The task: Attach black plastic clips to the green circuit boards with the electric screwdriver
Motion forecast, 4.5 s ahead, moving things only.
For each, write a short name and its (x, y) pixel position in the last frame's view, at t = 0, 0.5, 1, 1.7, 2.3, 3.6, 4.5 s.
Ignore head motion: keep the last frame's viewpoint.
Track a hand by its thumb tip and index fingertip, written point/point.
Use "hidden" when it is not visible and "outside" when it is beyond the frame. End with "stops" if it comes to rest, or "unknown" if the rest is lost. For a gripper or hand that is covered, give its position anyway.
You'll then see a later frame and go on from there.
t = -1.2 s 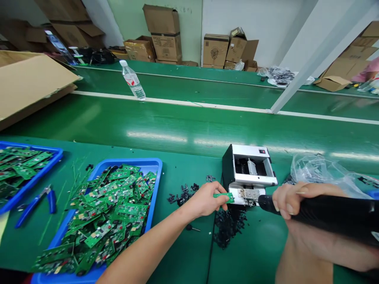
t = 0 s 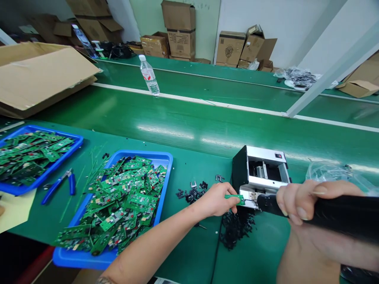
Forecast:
black electric screwdriver: hidden (323, 204) (331, 203) (346, 230) (349, 227) hidden (332, 237)

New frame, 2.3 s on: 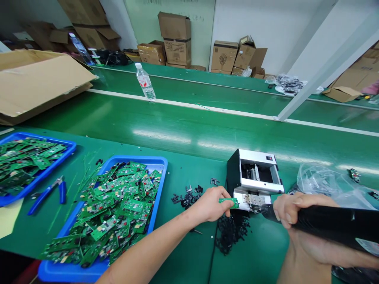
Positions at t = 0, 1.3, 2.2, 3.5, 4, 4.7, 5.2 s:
green circuit board: (230, 203) (227, 204) (227, 205) (212, 150) stops
green circuit board: hidden hidden hidden hidden hidden (147, 175) (175, 177)
black electric screwdriver: (329, 222) hidden (311, 233) hidden hidden (283, 231) (283, 231)
left hand: (234, 203)/(231, 204) (233, 203)/(230, 205) (232, 204)/(231, 204) (187, 164)/(192, 158) (151, 183)/(149, 176) (142, 174)/(149, 170) (172, 170)/(172, 175)

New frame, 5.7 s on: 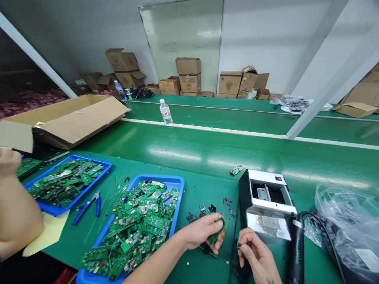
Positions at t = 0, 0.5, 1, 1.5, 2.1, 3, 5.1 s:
green circuit board: (217, 230) (228, 237) (231, 243) (234, 249) (235, 250) (236, 256) (244, 223)
black electric screwdriver: (297, 251) (297, 251) (297, 251) (297, 251) (297, 251) (297, 251) (371, 273)
small black plastic clip: (239, 246) (239, 245) (241, 244) (244, 248) (245, 251) (246, 261) (251, 223)
left hand: (225, 223)/(223, 229) (232, 239)/(228, 237) (236, 248)/(233, 240) (238, 252)/(238, 246) (241, 254)/(240, 249) (241, 261)/(242, 257) (250, 224)/(244, 223)
right hand: (242, 241)/(241, 251) (243, 251)/(240, 252) (242, 251)/(242, 244) (244, 256)/(242, 253) (246, 258)/(243, 254) (249, 265)/(246, 266) outside/(335, 246)

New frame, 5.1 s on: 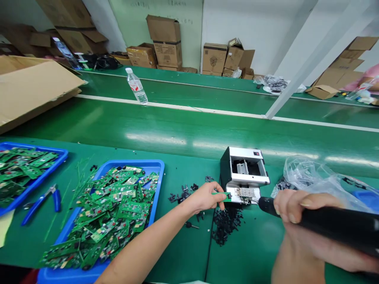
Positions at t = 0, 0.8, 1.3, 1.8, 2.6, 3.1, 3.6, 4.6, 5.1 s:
black electric screwdriver: (326, 223) (295, 207) (294, 206) (289, 191) (277, 190) (271, 188) (300, 206) (295, 199) (295, 205)
right hand: outside/(297, 204) (364, 241)/(272, 193) (350, 229)/(270, 198) (367, 220)/(271, 180) (356, 220)/(259, 181) (343, 217)/(251, 182) (361, 244)/(287, 196) (372, 235)/(278, 190) (367, 241)/(282, 195)

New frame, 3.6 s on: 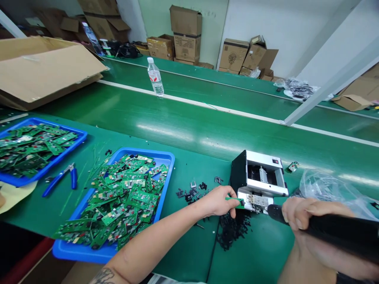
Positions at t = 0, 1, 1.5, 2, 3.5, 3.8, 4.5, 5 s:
green circuit board: (236, 202) (236, 202) (236, 202) (237, 202) (236, 206) (226, 204) (223, 207) (225, 209)
black electric screwdriver: (332, 229) (326, 221) (325, 226) (322, 226) (335, 233) (296, 238) (281, 228) (281, 228)
left hand: (240, 203)/(238, 203) (241, 203)/(238, 204) (240, 204)/(238, 204) (240, 204)/(238, 204) (238, 208)/(236, 204) (231, 206)/(228, 202) (233, 208)/(225, 215) (228, 214)/(228, 213)
right hand: outside/(312, 214) outside/(303, 206) outside/(307, 212) (344, 244)/(307, 213) outside/(324, 199) (307, 226)/(291, 222) (278, 234)/(278, 230) (248, 237)/(243, 232)

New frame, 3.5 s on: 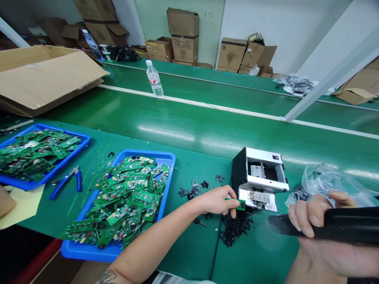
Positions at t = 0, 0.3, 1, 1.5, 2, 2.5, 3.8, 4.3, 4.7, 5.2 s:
green circuit board: (237, 204) (227, 202) (224, 205) (227, 207) (227, 214) (235, 224) (232, 203) (235, 199) (237, 199) (238, 199)
black electric screwdriver: (335, 226) (298, 233) (283, 224) (283, 224) (283, 224) (283, 224) (283, 224) (322, 246) (327, 237) (339, 215)
small black plastic clip: hidden hidden hidden hidden (246, 239) (247, 231) hidden hidden hidden hidden
left hand: (239, 205)/(237, 202) (232, 204)/(229, 200) (234, 206)/(226, 212) (229, 212)/(230, 210) (231, 218)/(232, 218) (240, 229)/(241, 228) (235, 201)/(234, 204) (240, 196)/(235, 197) (238, 193)/(234, 197) (237, 194)/(235, 197)
right hand: outside/(323, 193) (309, 221)/(293, 218) (280, 231)/(281, 226) (250, 234)/(246, 230) (249, 241)/(249, 243) (251, 237)/(250, 240) (282, 223)/(289, 219) (317, 238)/(306, 230) unknown

